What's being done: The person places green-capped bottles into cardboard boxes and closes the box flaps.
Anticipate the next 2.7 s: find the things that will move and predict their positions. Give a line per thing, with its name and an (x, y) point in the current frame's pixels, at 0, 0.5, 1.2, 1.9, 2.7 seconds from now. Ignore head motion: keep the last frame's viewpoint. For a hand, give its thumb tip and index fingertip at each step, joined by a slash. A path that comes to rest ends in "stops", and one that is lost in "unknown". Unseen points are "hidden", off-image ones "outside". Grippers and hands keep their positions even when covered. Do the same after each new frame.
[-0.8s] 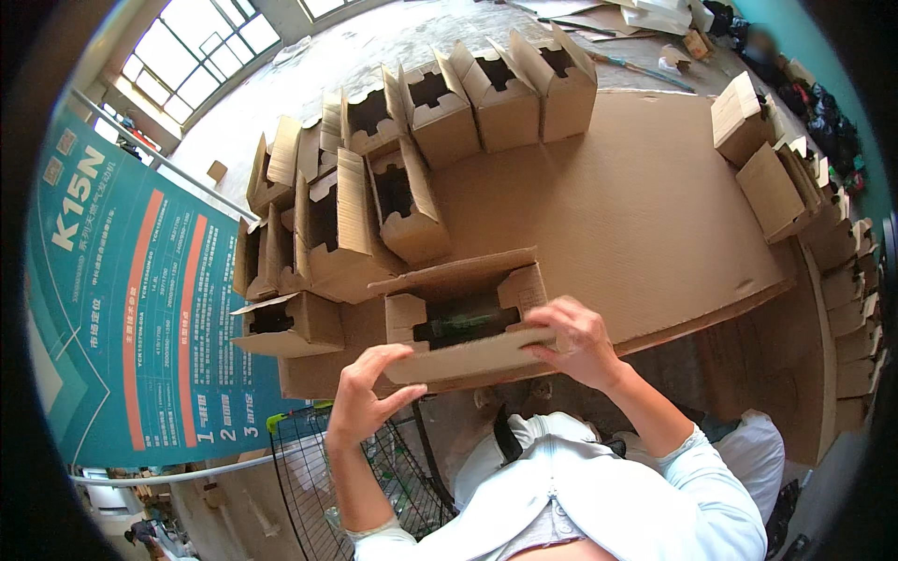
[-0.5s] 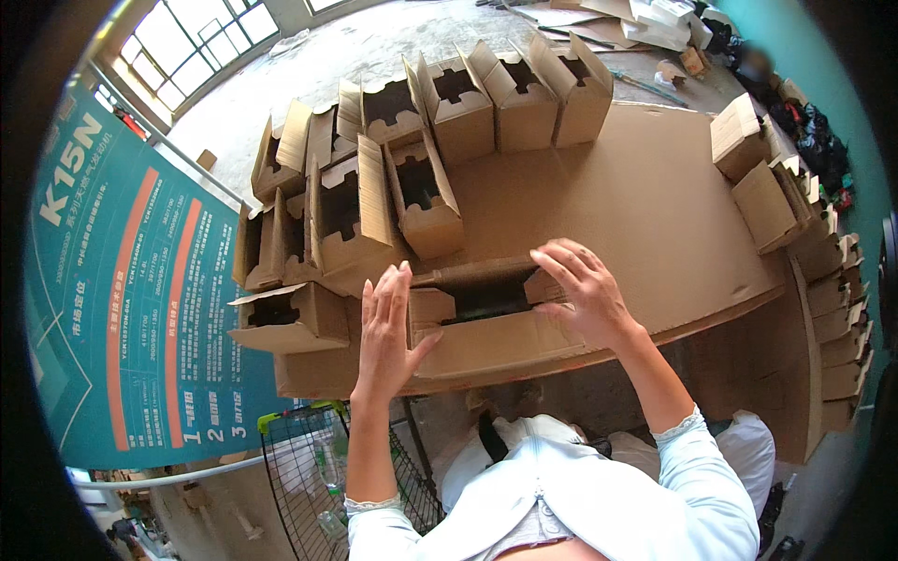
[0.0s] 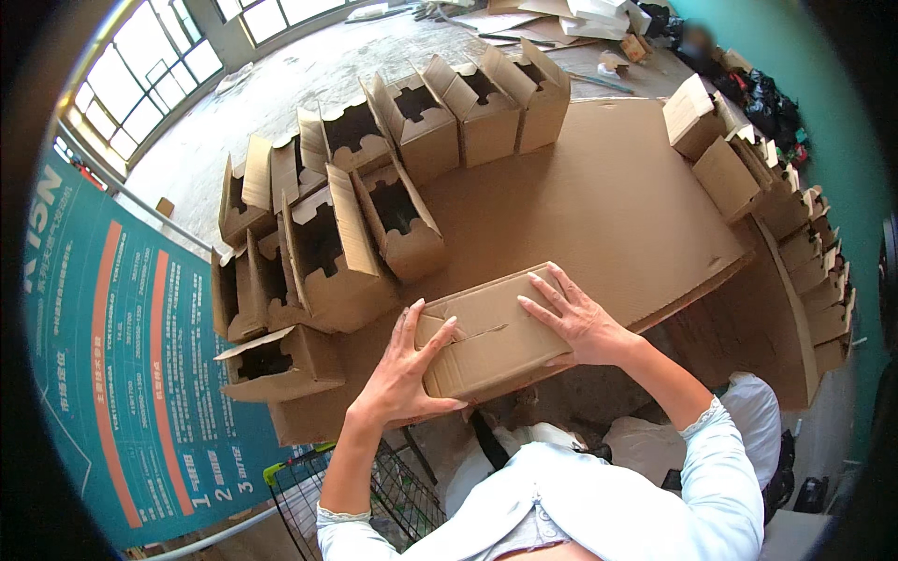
brown cardboard box with bottle inside: (491, 337) (525, 272) (476, 182) (445, 185) (490, 159)
empty open cardboard box: (731, 175) (731, 175) (731, 175) (731, 175) (616, 225)
left hand: (458, 405)/(455, 323) (508, 336)/(491, 267) (429, 229)/(426, 158) (397, 228)/(384, 163) (485, 323)/(474, 304)
right hand: (552, 361)/(520, 299) (583, 286)/(558, 228) (510, 202)/(500, 151) (662, 171)/(672, 144) (648, 253)/(659, 254)

